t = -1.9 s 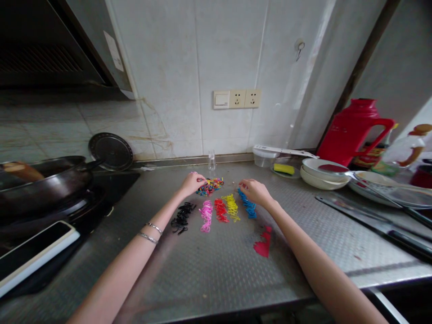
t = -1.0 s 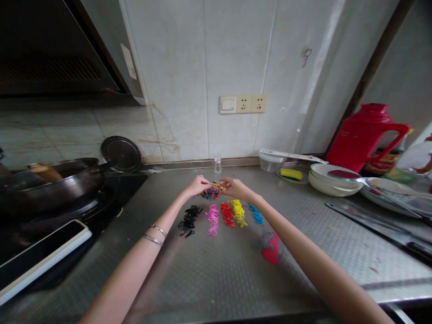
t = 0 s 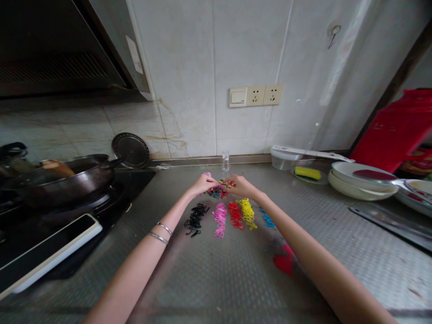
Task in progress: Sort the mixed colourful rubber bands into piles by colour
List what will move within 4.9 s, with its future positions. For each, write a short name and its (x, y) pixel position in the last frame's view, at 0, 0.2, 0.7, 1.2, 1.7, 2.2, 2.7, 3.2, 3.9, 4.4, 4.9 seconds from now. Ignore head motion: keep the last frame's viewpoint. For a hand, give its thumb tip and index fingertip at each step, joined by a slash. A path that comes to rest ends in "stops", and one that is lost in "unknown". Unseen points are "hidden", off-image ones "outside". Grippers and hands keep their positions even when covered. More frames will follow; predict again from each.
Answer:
pink rubber band: hidden hidden (217, 185) (220, 205) hidden hidden hidden hidden hidden hidden hidden
blue rubber band: hidden hidden hidden hidden hidden hidden hidden hidden (209, 190) (239, 196) (261, 202)
left hand: (218, 185)/(219, 186) (218, 184)/(219, 186) (218, 186)/(218, 187) (221, 205)/(220, 206) (214, 201)/(212, 201) (212, 195)/(215, 195) (208, 192)/(211, 193) (208, 191)/(210, 192) (207, 190)/(209, 192) (238, 197)/(240, 199) (258, 205)/(261, 205)
right hand: (226, 189)/(223, 184) (226, 187)/(224, 186) (232, 184)/(231, 184) (236, 184)/(235, 186) (234, 189)/(232, 191) (229, 201)/(224, 203) (232, 195)/(227, 198) (228, 195)/(226, 199) (227, 199)/(224, 203) (247, 172)/(243, 173) (250, 172)/(246, 172)

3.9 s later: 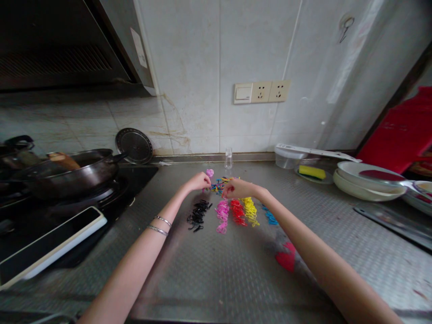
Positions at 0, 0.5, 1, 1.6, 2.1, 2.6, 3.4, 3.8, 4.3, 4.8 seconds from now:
blue rubber band: (211, 186) (241, 193) (264, 200) hidden hidden hidden hidden hidden hidden hidden
left hand: (210, 186)/(211, 188) (241, 194)/(242, 196) (260, 202)/(264, 202) (203, 184)/(203, 186) (203, 184)/(204, 185) (203, 184)/(204, 185) (219, 190)/(221, 185) (218, 190)/(219, 191) (217, 189)/(218, 188) (214, 187)/(214, 188)
right hand: (230, 196)/(226, 199) (250, 169)/(247, 170) (253, 169)/(249, 169) (232, 189)/(224, 187) (228, 191)/(223, 190) (228, 189)/(227, 189) (222, 188)/(221, 188) (223, 187)/(221, 187) (223, 187)/(222, 188) (227, 199)/(224, 201)

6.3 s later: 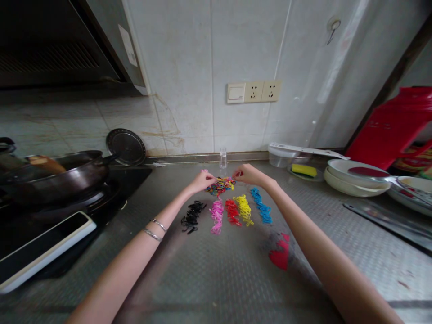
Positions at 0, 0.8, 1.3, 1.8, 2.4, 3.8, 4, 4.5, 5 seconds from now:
pink rubber band: hidden hidden (197, 190) (214, 201) hidden hidden hidden hidden hidden
red rubber band: hidden hidden hidden hidden hidden hidden (215, 193) (217, 195) (227, 199)
left hand: (217, 180)/(216, 185) (197, 192)/(196, 193) (196, 191)/(197, 193) (213, 203)/(214, 202) (213, 186)/(213, 188) (212, 194)/(214, 195) (214, 196)/(215, 196) (213, 197)/(215, 198) (225, 200)/(226, 200)
right hand: (236, 179)/(232, 180) (222, 198)/(221, 201) (224, 191)/(220, 195) (224, 195)/(218, 195) (222, 193)/(219, 195) (232, 196)/(230, 199) (231, 196)/(231, 197) (233, 190)/(234, 191) (234, 189)/(234, 190)

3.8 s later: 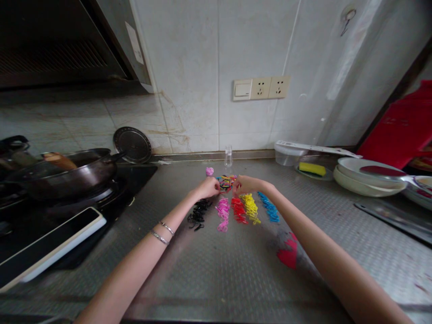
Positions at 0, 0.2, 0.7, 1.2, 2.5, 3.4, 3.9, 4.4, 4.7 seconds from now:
red rubber band: hidden (221, 191) (223, 192) (233, 197) hidden hidden hidden hidden hidden
left hand: (218, 191)/(219, 193) (219, 193)/(220, 194) (218, 194)/(221, 195) (230, 197)/(232, 198) (217, 186)/(217, 187) (227, 189)/(227, 189) (228, 190)/(226, 192) (230, 187)/(228, 187) (232, 186)/(232, 187)
right hand: (238, 194)/(236, 196) (237, 194)/(237, 195) (238, 188)/(239, 189) (240, 187)/(239, 188) (237, 192)/(238, 195) (242, 182)/(245, 185) (242, 183)/(244, 186) (242, 182)/(241, 185) (237, 185)/(237, 189)

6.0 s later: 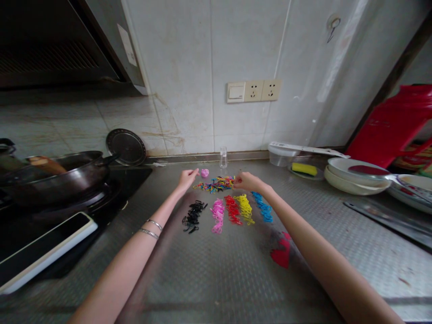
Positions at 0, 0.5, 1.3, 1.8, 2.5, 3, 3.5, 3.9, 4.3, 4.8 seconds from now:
yellow rubber band: hidden hidden hidden (225, 182) (232, 188) (238, 189) hidden hidden hidden hidden
left hand: (199, 170)/(200, 176) (196, 172)/(197, 178) (215, 181)/(215, 180) (224, 185)/(224, 185) (232, 189)/(230, 195) (238, 190)/(239, 188) (187, 178)/(190, 175) stops
right hand: (234, 187)/(236, 187) (235, 189)/(236, 189) (231, 184)/(230, 185) (231, 183)/(229, 184) (248, 192)/(245, 192) (251, 187)/(246, 188) (243, 181)/(235, 176) (243, 185)/(234, 181) stops

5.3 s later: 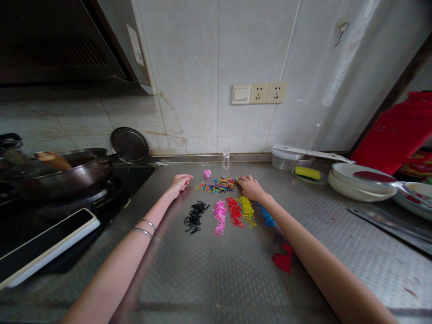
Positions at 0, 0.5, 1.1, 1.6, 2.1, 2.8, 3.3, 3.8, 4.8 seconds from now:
yellow rubber band: hidden hidden hidden hidden (199, 185) (243, 195) hidden hidden hidden
left hand: (191, 180)/(193, 178) (191, 179)/(193, 178) (197, 188)/(197, 187) (197, 184)/(198, 181) (199, 184)/(200, 184) (242, 195)/(243, 195) (208, 174)/(210, 177) (194, 177)/(196, 181) (193, 178)/(195, 181)
right hand: (245, 191)/(236, 182) (247, 181)/(242, 181) (249, 189)/(247, 190) (251, 185)/(247, 188) (251, 184)/(248, 186) (250, 182)/(246, 184) (243, 183)/(239, 181) (239, 186)/(236, 184) (238, 184)/(236, 184)

